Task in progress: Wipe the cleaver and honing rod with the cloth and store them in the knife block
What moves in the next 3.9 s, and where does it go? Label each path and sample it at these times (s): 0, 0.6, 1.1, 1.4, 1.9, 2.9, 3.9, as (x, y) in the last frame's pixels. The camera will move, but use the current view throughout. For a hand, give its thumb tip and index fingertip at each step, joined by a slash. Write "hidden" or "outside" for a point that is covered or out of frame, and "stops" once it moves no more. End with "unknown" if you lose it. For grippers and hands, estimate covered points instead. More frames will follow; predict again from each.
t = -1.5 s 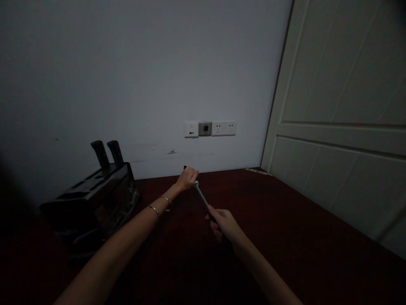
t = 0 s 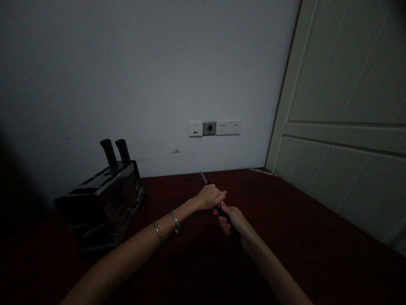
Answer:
honing rod with black handle: (218, 208) (216, 196) (214, 197) (214, 198) (212, 198) (205, 202) (206, 203)
black and white cloth: (213, 195) (193, 192) (179, 190) (184, 192) (184, 193) (192, 175) (196, 180)
right hand: (219, 200)/(215, 211) (210, 206)/(219, 215) (210, 203)/(218, 214) (214, 200)/(212, 211) (216, 201)/(209, 211) (210, 206)/(203, 220) (211, 207)/(205, 220)

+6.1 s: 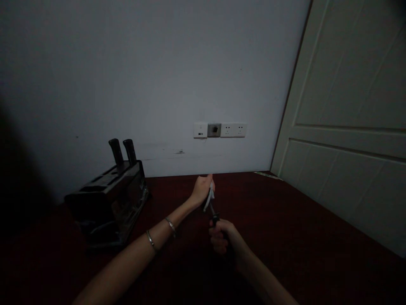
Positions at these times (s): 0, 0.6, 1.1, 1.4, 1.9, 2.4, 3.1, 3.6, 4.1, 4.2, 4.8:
honing rod with black handle: (213, 211) (222, 197) (218, 199) (218, 200) (219, 199) (220, 196) (216, 196) (216, 201) (214, 203) (214, 202) (212, 205)
black and white cloth: (209, 198) (193, 207) (197, 209) (197, 196) (191, 197) (209, 203) (211, 210) (205, 213) (207, 217) (206, 218) (201, 217)
left hand: (211, 175)/(212, 190) (188, 188)/(191, 195) (194, 205)/(196, 200) (194, 188)/(200, 187) (190, 180)/(193, 187) (214, 205)/(219, 197) (217, 220)/(221, 210) (209, 216)/(211, 209) (207, 219)/(210, 211) (209, 221)/(213, 213) (207, 219)/(208, 211)
right hand: (215, 231)/(213, 224) (219, 219)/(219, 214) (216, 222)/(215, 217) (215, 222)/(215, 218) (215, 221)/(215, 219) (217, 217)/(218, 220) (215, 219)/(215, 219) (214, 218)/(213, 222) (213, 219)/(213, 224) (212, 221)/(213, 225) (211, 224)/(209, 227)

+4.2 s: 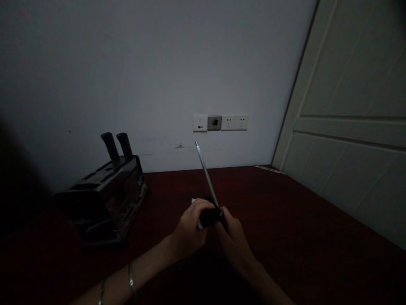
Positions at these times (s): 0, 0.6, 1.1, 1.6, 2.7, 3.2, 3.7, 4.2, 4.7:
honing rod with black handle: (215, 199) (213, 202) (212, 201) (212, 205) (210, 205) (210, 202) (206, 199) (204, 198) (208, 193)
black and white cloth: (207, 216) (202, 215) (206, 217) (202, 219) (189, 200) (194, 202) (203, 216) (198, 213) (202, 208)
left hand: (210, 220)/(214, 211) (208, 217)/(209, 209) (209, 221)/(212, 212) (205, 219)/(207, 211) (191, 194)/(189, 189) (196, 201)/(201, 194) (207, 221)/(211, 211) (202, 213)/(200, 205) (205, 212)/(205, 203)
right hand: (214, 219)/(214, 222) (212, 222)/(211, 225) (213, 223)/(212, 225) (210, 222)/(208, 225) (205, 217)/(212, 225) (211, 211)/(209, 221) (209, 216)/(206, 222) (204, 220)/(208, 221) (205, 219)/(209, 220)

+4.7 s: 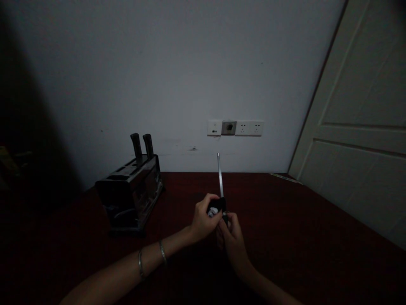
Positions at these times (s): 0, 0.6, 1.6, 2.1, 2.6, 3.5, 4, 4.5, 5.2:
honing rod with black handle: (222, 194) (221, 194) (220, 195) (224, 196) (224, 196) (226, 194) (230, 194) (228, 195) (227, 198)
black and white cloth: (216, 207) (214, 205) (213, 204) (215, 204) (216, 203) (221, 206) (213, 199) (222, 209) (212, 198)
left hand: (220, 211)/(219, 203) (220, 204)/(218, 201) (217, 202)/(217, 197) (222, 206)/(221, 198) (220, 204)/(220, 198) (217, 211)/(225, 204) (209, 204)/(218, 200) (216, 213)/(226, 207) (211, 204)/(212, 199)
right hand: (219, 217)/(222, 220) (221, 211)/(224, 215) (224, 208)/(222, 221) (224, 207)/(226, 210) (225, 207)/(227, 213) (227, 210)/(224, 207) (233, 207)/(228, 212) (227, 212)/(230, 215) (229, 213)/(228, 220)

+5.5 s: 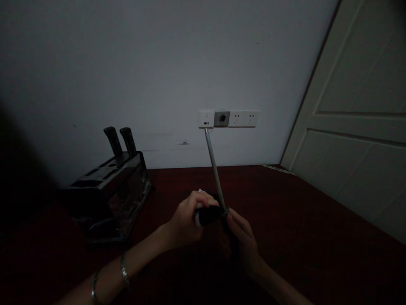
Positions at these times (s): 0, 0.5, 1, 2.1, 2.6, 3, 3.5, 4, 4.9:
honing rod with black handle: (222, 201) (219, 201) (220, 200) (216, 196) (219, 198) (216, 199) (218, 199) (226, 192) (225, 189)
black and white cloth: (208, 213) (209, 216) (207, 213) (210, 212) (203, 203) (202, 212) (205, 211) (205, 205) (197, 259)
left hand: (208, 219)/(208, 211) (210, 220)/(211, 215) (213, 218)/(208, 211) (208, 219)/(212, 215) (205, 207)/(199, 201) (208, 217)/(203, 211) (214, 221)/(208, 212) (204, 200)/(202, 188) (226, 246)/(234, 243)
right hand: (226, 215)/(220, 222) (223, 215)/(219, 223) (227, 212)/(218, 225) (219, 211)/(217, 216) (224, 212)/(219, 219) (221, 213)/(220, 222) (225, 211)/(220, 220) (232, 203)/(228, 213) (228, 201)/(223, 204)

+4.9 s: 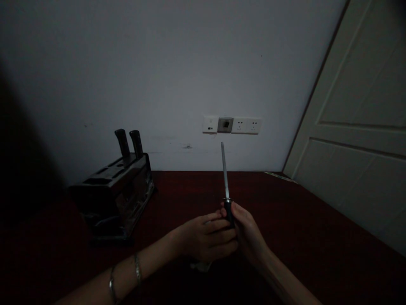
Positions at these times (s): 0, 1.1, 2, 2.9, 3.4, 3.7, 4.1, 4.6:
honing rod with black handle: (227, 193) (227, 187) (101, 76) (103, 108) (105, 108) stops
left hand: (226, 249)/(235, 246) (230, 230)/(258, 220) outside (94, 58)/(97, 61) (95, 61)/(101, 65) stops

